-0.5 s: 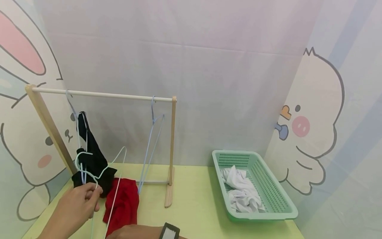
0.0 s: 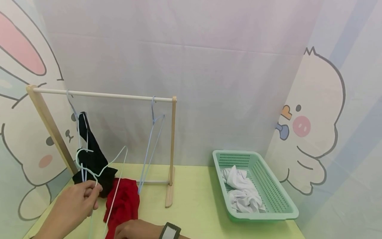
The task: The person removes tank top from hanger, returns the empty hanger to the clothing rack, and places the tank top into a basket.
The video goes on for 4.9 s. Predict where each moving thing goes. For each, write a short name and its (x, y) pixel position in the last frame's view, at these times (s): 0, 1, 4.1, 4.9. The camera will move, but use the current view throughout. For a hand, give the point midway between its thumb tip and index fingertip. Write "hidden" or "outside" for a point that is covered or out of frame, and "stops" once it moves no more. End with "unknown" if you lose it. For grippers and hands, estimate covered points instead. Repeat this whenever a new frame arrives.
mint green wire hanger: (105, 191) (103, 171) (109, 142) (108, 142)
left hand: (105, 189) (104, 164) (116, 133) (85, 136)

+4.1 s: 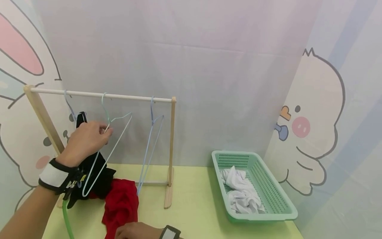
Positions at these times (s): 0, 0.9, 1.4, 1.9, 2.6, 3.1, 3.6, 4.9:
red tank top: (121, 204) (121, 204) (121, 204) (121, 204) (121, 204) (122, 205) (123, 208) (138, 208)
left hand: (114, 133) (83, 136) (102, 191) (118, 228) (122, 219) (126, 224) (128, 221) (143, 210)

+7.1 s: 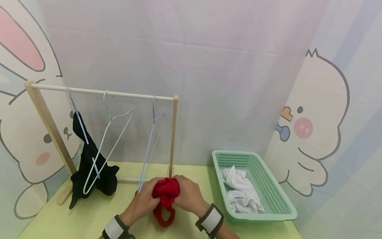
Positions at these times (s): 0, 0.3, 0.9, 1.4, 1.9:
red tank top: (166, 193) (171, 190) (183, 182) (195, 174) (208, 166)
left hand: (168, 187) (172, 184) (184, 176) (194, 168) (206, 161)
right hand: (174, 189) (179, 186) (190, 177) (202, 170) (214, 163)

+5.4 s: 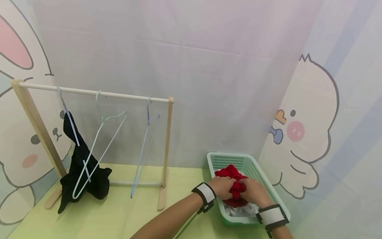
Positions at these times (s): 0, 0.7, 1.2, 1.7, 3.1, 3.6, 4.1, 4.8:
left hand: (236, 188) (234, 186) (218, 192) (205, 195) (142, 201) (106, 207) (83, 200) (65, 176)
right hand: (241, 189) (240, 186) (239, 184) (230, 179) (202, 179) (201, 180) stops

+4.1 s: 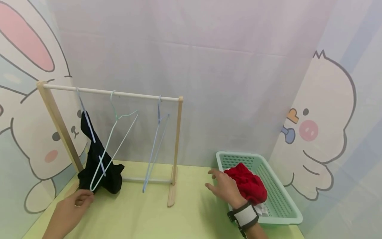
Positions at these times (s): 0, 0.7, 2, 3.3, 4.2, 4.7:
black tank top: (98, 164) (98, 164) (98, 164) (97, 163) (90, 166) (87, 164)
light blue wire hanger: (93, 138) (93, 138) (94, 136) (87, 135) (77, 136) (73, 134)
left hand: (98, 194) (82, 170) (91, 120) (93, 117) (85, 118) (83, 115)
right hand: (209, 179) (208, 180) (208, 183) (208, 184) (204, 185) (201, 186)

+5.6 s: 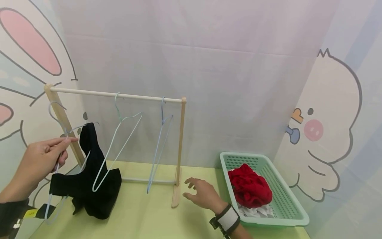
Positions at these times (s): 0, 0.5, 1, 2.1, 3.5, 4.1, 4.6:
black tank top: (91, 181) (92, 190) (92, 198) (93, 207) (94, 209) stops
light blue wire hanger: (69, 161) (67, 171) (68, 183) (75, 194) (74, 198) (73, 199) (71, 203)
left hand: (77, 139) (76, 152) (79, 165) (85, 179) (83, 189) (82, 192) (79, 198)
right hand: (187, 189) (163, 187) (124, 182) (98, 166) (100, 166) (103, 169) (103, 172)

